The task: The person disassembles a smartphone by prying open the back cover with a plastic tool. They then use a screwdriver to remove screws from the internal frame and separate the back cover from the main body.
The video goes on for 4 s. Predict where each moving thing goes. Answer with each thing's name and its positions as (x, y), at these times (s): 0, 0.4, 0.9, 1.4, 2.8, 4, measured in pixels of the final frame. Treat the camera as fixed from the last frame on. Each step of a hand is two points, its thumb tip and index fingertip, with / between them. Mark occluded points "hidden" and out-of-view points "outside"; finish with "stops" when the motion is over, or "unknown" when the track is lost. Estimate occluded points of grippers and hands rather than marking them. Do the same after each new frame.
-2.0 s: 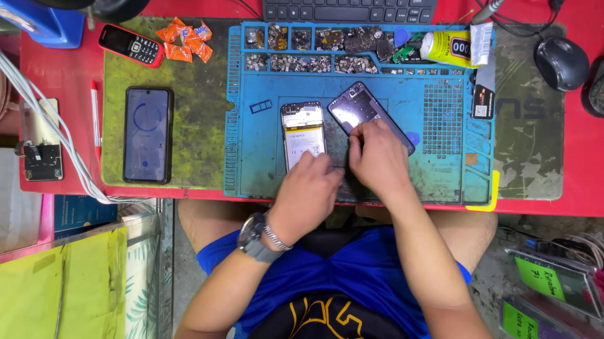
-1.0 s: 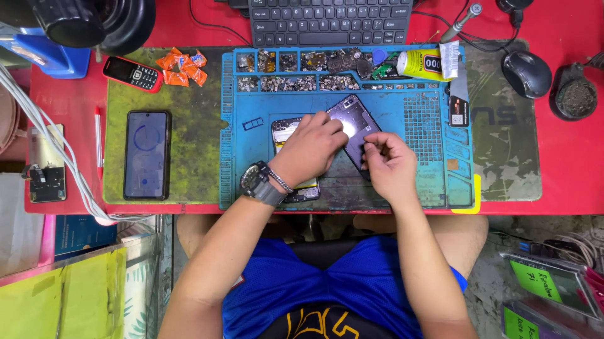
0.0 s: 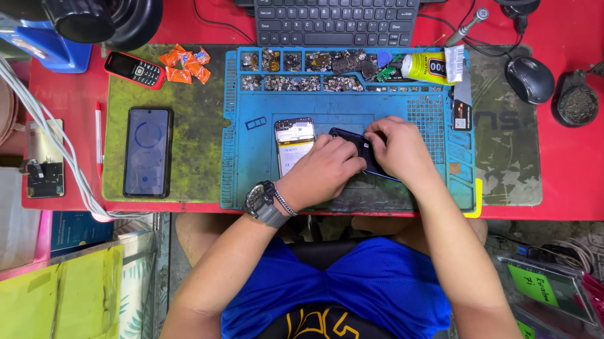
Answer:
left hand: (356, 170)/(357, 167) (356, 171)/(360, 169) (356, 173)/(359, 169) (355, 173)/(358, 171) (348, 168)/(348, 170) (344, 170)/(346, 174)

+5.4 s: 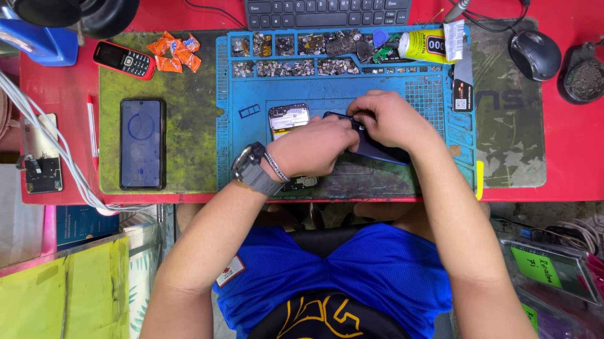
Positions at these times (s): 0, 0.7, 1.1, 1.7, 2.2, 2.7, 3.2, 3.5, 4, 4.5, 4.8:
dark purple phone back cover: (366, 140) (372, 139) (367, 143) (359, 143) (360, 143) (359, 143) (361, 143) (364, 145) (364, 144) (366, 102) (364, 94)
opened smartphone body with exposed battery: (288, 137) (288, 137) (288, 137) (288, 137) (288, 137) (288, 137) (288, 137) (288, 137) (288, 137) (291, 146) (269, 151)
left hand: (337, 149)/(348, 155) (343, 139)/(349, 147) (343, 166)/(350, 156) (341, 182)/(343, 162) (343, 179)/(344, 162) (342, 180)/(343, 163) (345, 177)/(344, 161) (351, 123)/(349, 118) (354, 119)/(353, 109) (276, 144)/(276, 132) (266, 152)/(268, 141)
right hand: (357, 114)/(350, 115) (360, 116)/(350, 116) (356, 116)/(351, 116) (356, 126)/(355, 114) (365, 122)/(359, 113) (356, 123)/(357, 108) (378, 130)/(378, 116) (381, 132)/(382, 126) (383, 127)/(382, 126) (391, 83)/(389, 84) (383, 74)/(383, 73)

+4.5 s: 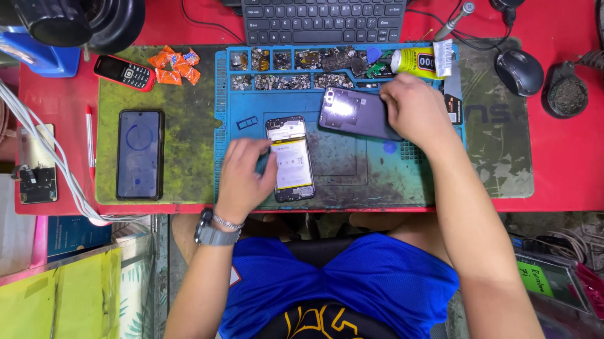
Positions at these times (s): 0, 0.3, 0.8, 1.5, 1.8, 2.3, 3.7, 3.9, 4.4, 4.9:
opened smartphone body with exposed battery: (290, 158) (286, 159) (285, 163) (324, 156) (322, 153) (325, 152) (322, 152) stops
gray precision screwdriver: (453, 23) (453, 23) (453, 23) (453, 23) (453, 23) (453, 23) (435, 79) (366, 127) (351, 130) (330, 112)
left hand: (273, 155)/(273, 143) (263, 162)/(265, 152) (262, 146)/(277, 118) (287, 176)/(287, 153) (289, 176)/(289, 157) (292, 176)/(288, 139) stops
right hand: (385, 97)/(383, 97) (376, 88)/(376, 87) (271, 209)/(309, 168) (359, 181)/(353, 136) (361, 173)/(349, 133) (364, 173)/(368, 132) (424, 88)/(437, 59) (370, 133)/(362, 112) (348, 136)/(355, 116) (326, 119)/(348, 86)

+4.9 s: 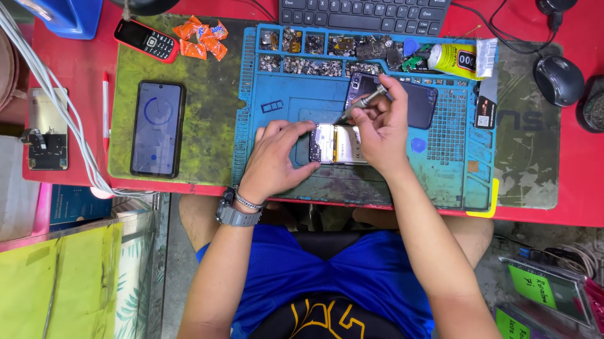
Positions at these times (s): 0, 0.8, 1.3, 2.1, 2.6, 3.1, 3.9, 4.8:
gray precision screwdriver: (361, 104) (336, 114) (348, 102) (352, 95) (338, 115) (336, 111) (346, 112) (352, 106)
left hand: (315, 167)/(315, 127) (316, 167)/(314, 129) (316, 168)/(315, 127) (315, 167)/(311, 126) (325, 155)/(317, 123) stops
right hand: (356, 111)/(384, 77) (336, 118)/(330, 97) (348, 111)/(353, 76) (350, 104)/(363, 63) (328, 126)/(335, 102) (331, 118)/(333, 93) (339, 116)/(348, 102) (349, 110)/(349, 93)

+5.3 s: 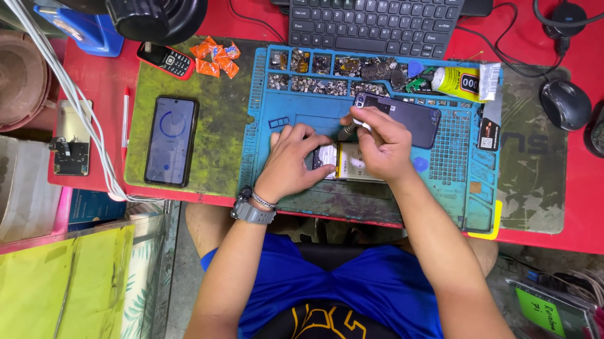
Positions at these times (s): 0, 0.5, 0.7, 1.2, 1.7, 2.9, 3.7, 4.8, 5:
dark purple phone back cover: (397, 120) (397, 120) (397, 120) (395, 120) (377, 116) (356, 109) stops
gray precision screwdriver: (351, 128) (357, 119) (367, 115) (419, 87) (407, 91) (343, 117) (338, 123) (330, 134) (332, 128)
left hand: (332, 170)/(329, 144) (333, 163)/(329, 141) (341, 149)/(339, 143) (370, 123)/(371, 120) (336, 110)/(335, 103) (328, 185)/(320, 141) (331, 186)/(323, 142) (330, 185)/(324, 148) (330, 185)/(324, 156)
right hand: (355, 127)/(351, 113) (359, 120)/(369, 90) (369, 117)/(383, 86) (428, 84)/(456, 60) (418, 87)/(443, 60) (345, 118)/(356, 90) (337, 128)/(336, 105) (323, 139)/(326, 121) (328, 135)/(324, 115)

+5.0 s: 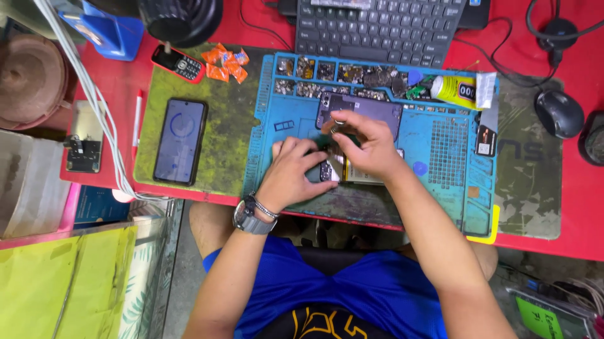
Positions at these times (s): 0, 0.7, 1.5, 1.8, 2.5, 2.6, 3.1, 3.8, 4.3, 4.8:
gray precision screwdriver: (335, 130) (335, 140) (341, 132) (347, 123) (372, 108) (372, 108) (372, 108) (347, 125) (347, 124) (344, 129)
left hand: (333, 186)/(327, 158) (331, 186)/(325, 161) (335, 186)/(327, 158) (330, 164)/(323, 144) (327, 151)/(321, 146) (326, 150)/(320, 146) (323, 144)/(320, 151) (325, 155)/(328, 145) stops
right hand: (331, 137)/(328, 117) (332, 141)/(334, 127) (346, 134)/(348, 119) (348, 125)/(357, 98) (376, 105)/(392, 81) (376, 105)/(393, 80) (376, 106)/(394, 80) (346, 125)/(356, 99) (346, 126)/(355, 100) (344, 131)/(347, 107)

